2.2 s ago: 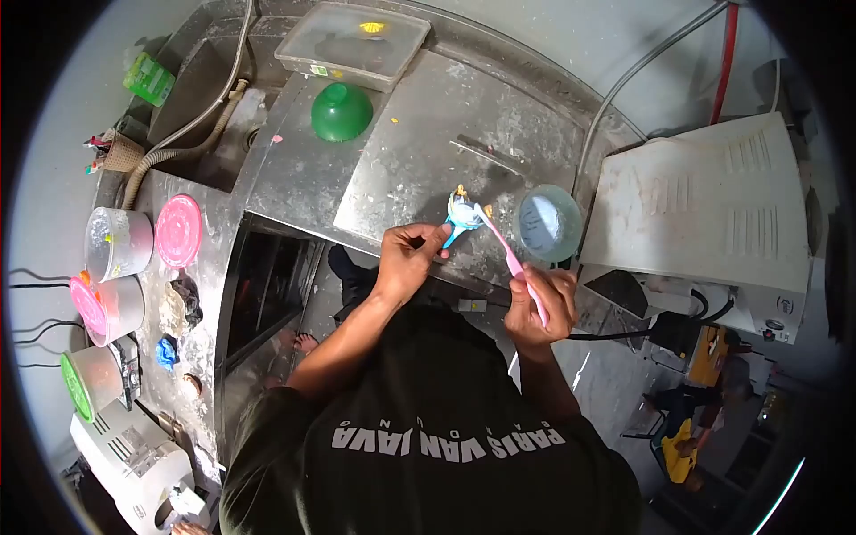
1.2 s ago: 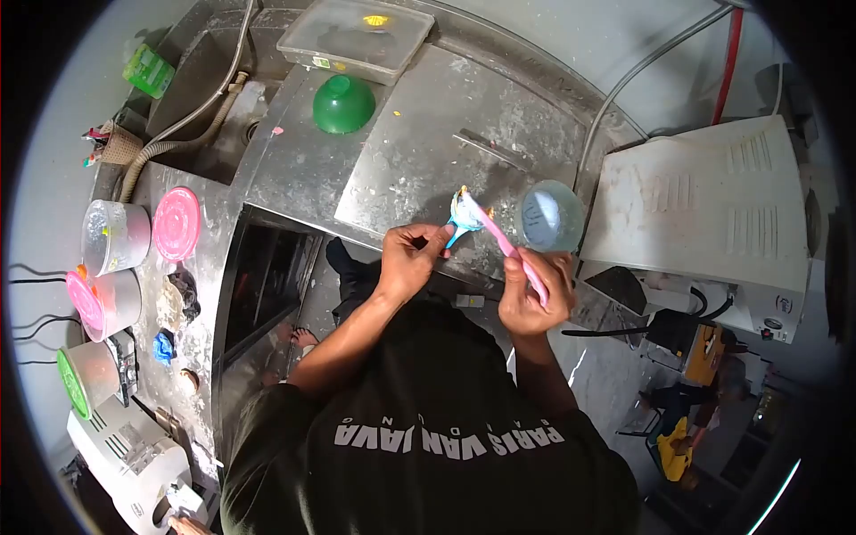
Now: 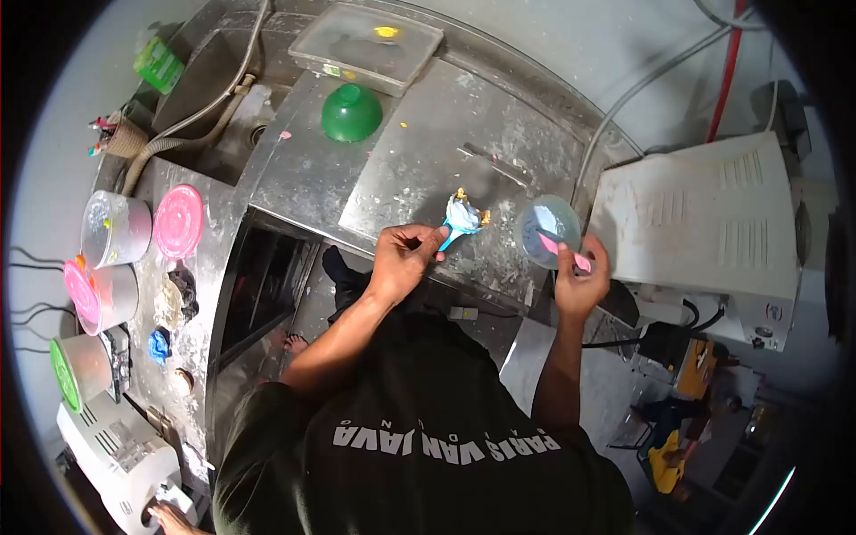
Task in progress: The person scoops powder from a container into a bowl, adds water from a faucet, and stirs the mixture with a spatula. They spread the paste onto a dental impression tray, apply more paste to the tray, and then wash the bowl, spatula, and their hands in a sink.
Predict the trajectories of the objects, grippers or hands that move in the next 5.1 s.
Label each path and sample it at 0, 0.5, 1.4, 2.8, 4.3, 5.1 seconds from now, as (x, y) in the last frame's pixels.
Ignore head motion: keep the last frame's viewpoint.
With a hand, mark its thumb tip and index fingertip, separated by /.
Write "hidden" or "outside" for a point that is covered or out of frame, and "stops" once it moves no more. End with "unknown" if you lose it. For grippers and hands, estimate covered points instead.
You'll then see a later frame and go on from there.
blue dental impression tray: (461, 218) (451, 217) (436, 208) (431, 214) (407, 231) (406, 234)
pink spatula: (562, 251) hidden hidden (558, 277) (562, 259) (560, 251)
left hand: (446, 231)/(447, 247) (434, 226)/(436, 242) (422, 223)/(425, 238) (412, 231)/(415, 243) (399, 247)/(400, 256) (520, 214)/(520, 210)
right hand: (564, 247)/(589, 239) (461, 242)/(441, 214) (459, 234)/(454, 227) (496, 186)/(501, 166) (555, 276)/(585, 258) (566, 249)/(573, 235)

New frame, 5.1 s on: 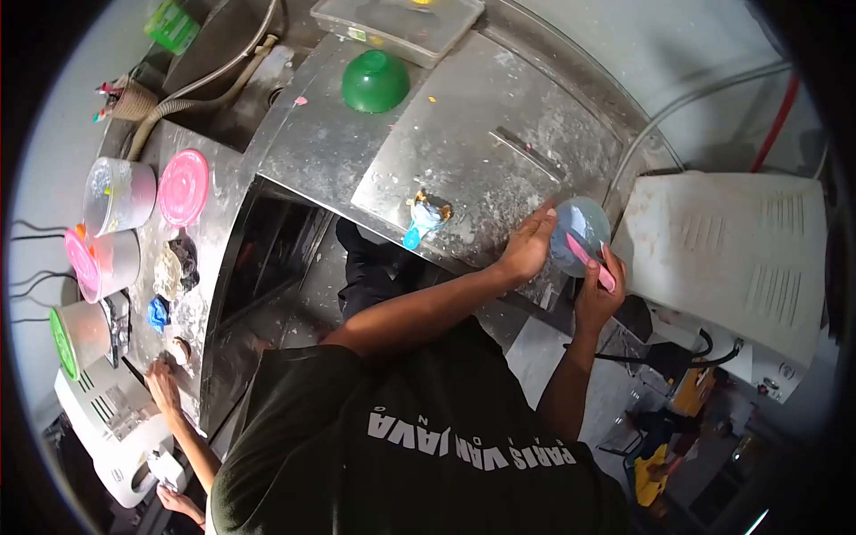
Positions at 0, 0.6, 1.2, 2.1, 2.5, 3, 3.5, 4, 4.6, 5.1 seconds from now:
pink spatula: (587, 261) (480, 236) (362, 225) (451, 244) (458, 248) (443, 238) (328, 209) (427, 241) (564, 324) (572, 409)
translucent pale green mixing bowl: (579, 235) (423, 225) (256, 218) (272, 253) (276, 250) (281, 241) (280, 210) (424, 223) (598, 326) (631, 417)
left hand: (550, 214)/(550, 207) (367, 175)/(425, 171) (251, 215)/(267, 177) (251, 248)/(272, 222) (254, 245)/(277, 220) (260, 234)/(289, 209) (260, 206)/(294, 181) (346, 185)/(401, 166) (530, 261)/(562, 230) (610, 365)/(625, 351)
right hand: (593, 259)/(603, 245) (472, 263)/(488, 229) (388, 189)/(384, 199) (465, 250)/(469, 238) (468, 254)/(473, 243) (461, 252)/(471, 231) (341, 231)/(327, 216) (432, 279)/(437, 267) (558, 348)/(577, 349) (583, 424)/(588, 415)

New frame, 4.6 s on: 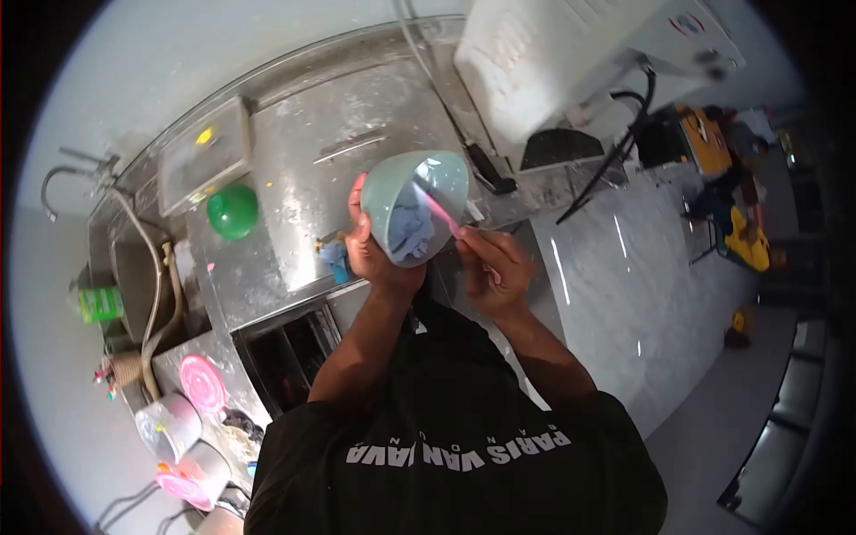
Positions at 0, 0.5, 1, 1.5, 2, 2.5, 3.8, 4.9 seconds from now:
pink spatula: (448, 222) (574, 267) (682, 265) (694, 207) (685, 143) (678, 120) (698, 212) (430, 385)
translucent pale green mixing bowl: (415, 206) (572, 216) (678, 235) (684, 190) (665, 133) (637, 117) (676, 233) (392, 407)
left hand: (359, 218)/(371, 174) (541, 205)/(551, 181) (664, 221)/(674, 217) (671, 181)/(679, 179) (657, 126)/(661, 126) (632, 105)/(629, 107) (667, 242)/(665, 219) (380, 438)/(359, 398)
right hand: (462, 242)/(465, 229) (590, 268)/(588, 257) (693, 268)/(689, 262) (705, 213)/(698, 211) (694, 144)/(690, 144) (684, 121)/(681, 120) (701, 204)/(698, 202) (415, 374)/(376, 369)

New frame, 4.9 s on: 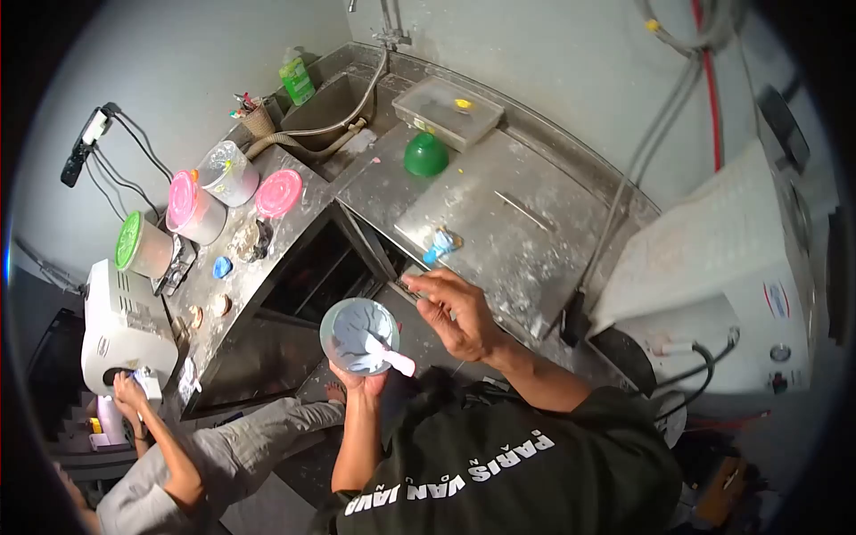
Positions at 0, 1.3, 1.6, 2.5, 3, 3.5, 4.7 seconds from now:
pink spatula: (393, 358) (346, 121) (334, 125) (336, 131) (323, 133) (322, 132) (339, 138)
translucent pale green mixing bowl: (360, 337) (342, 117) (338, 127) (340, 133) (322, 133) (337, 130) (345, 142)
left hand: (328, 337)/(353, 308) (318, 124)/(337, 114) (321, 135)/(336, 122) (325, 140)/(341, 129) (306, 137)/(315, 137) (316, 142)/(328, 132) (328, 149)/(342, 144)
right hand: (422, 305)/(411, 277) (346, 98)/(346, 96) (339, 118)/(343, 112) (341, 132)/(341, 128) (329, 130)/(326, 131) (328, 133)/(325, 130) (337, 142)/(337, 143)

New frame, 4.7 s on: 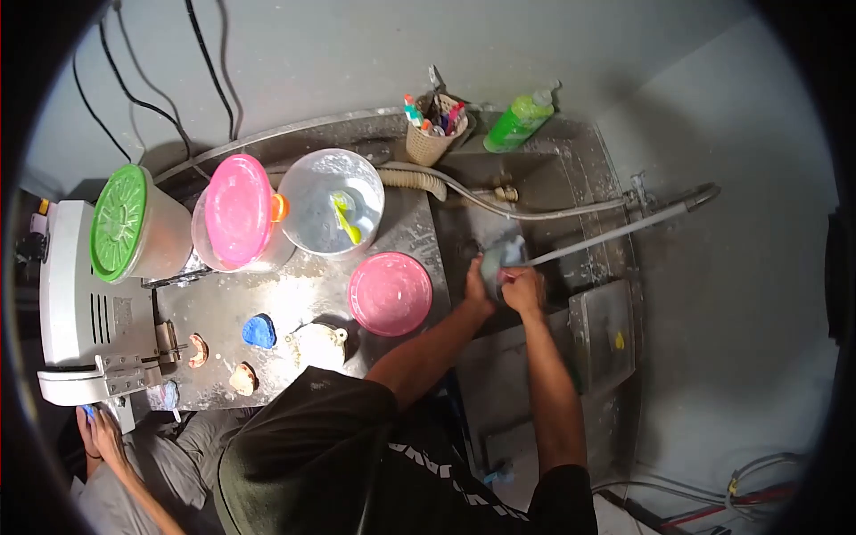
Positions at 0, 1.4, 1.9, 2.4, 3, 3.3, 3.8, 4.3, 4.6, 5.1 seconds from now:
pink spatula: (507, 277) (534, 286) (497, 273) (522, 248) (521, 267) (518, 261) (560, 262) (623, 231) (624, 226) (633, 215)
translucent pale green mixing bowl: (502, 265) (499, 266) (503, 252) (484, 257) (511, 249) (508, 261) (501, 277) (484, 239) (504, 242) (501, 256)
left hand: (479, 256)/(495, 256) (475, 258)/(494, 259) (471, 246)/(495, 238) (479, 247)/(461, 249) (484, 242)/(508, 237) (479, 247)/(507, 242) (504, 261)/(492, 261) (503, 246)/(469, 222) (475, 225)/(505, 226) (471, 238)/(506, 238)
right hand: (502, 281)/(499, 276) (538, 301)/(541, 298) (506, 278)/(507, 277) (528, 259)/(525, 255) (524, 280)/(527, 277) (529, 262)/(527, 263) (565, 260)/(569, 264) (634, 235)/(635, 228) (635, 231)/(634, 227) (647, 225)/(649, 220)

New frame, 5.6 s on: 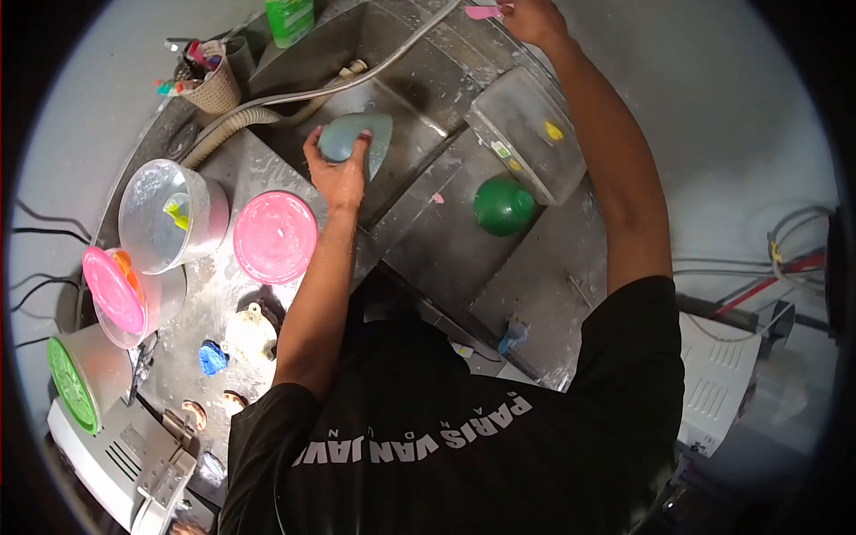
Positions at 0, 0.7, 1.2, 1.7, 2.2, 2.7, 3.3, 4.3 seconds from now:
pink spatula: (490, 12) (488, 60) (259, 22) (215, 48) stops
translucent pale green mixing bowl: (356, 143) (516, 206) (504, 204) (504, 204) (504, 204) (504, 204) (504, 204) hidden
left hand: (365, 135)/(323, 129) (511, 235)/(525, 196) (370, 144)/(362, 136) (273, 169)/(254, 152) (337, 137)/(324, 122) (378, 79)/(391, 79) (385, 99)/(396, 105) (423, 64)/(416, 61)
right hand: (505, 18)/(509, 16) (502, 59)/(503, 56) (278, 11)/(277, 6) (273, 37)/(272, 7) (490, 6)/outside (400, 63)/(391, 64) (498, 0)/outside (409, 73)/(396, 74)

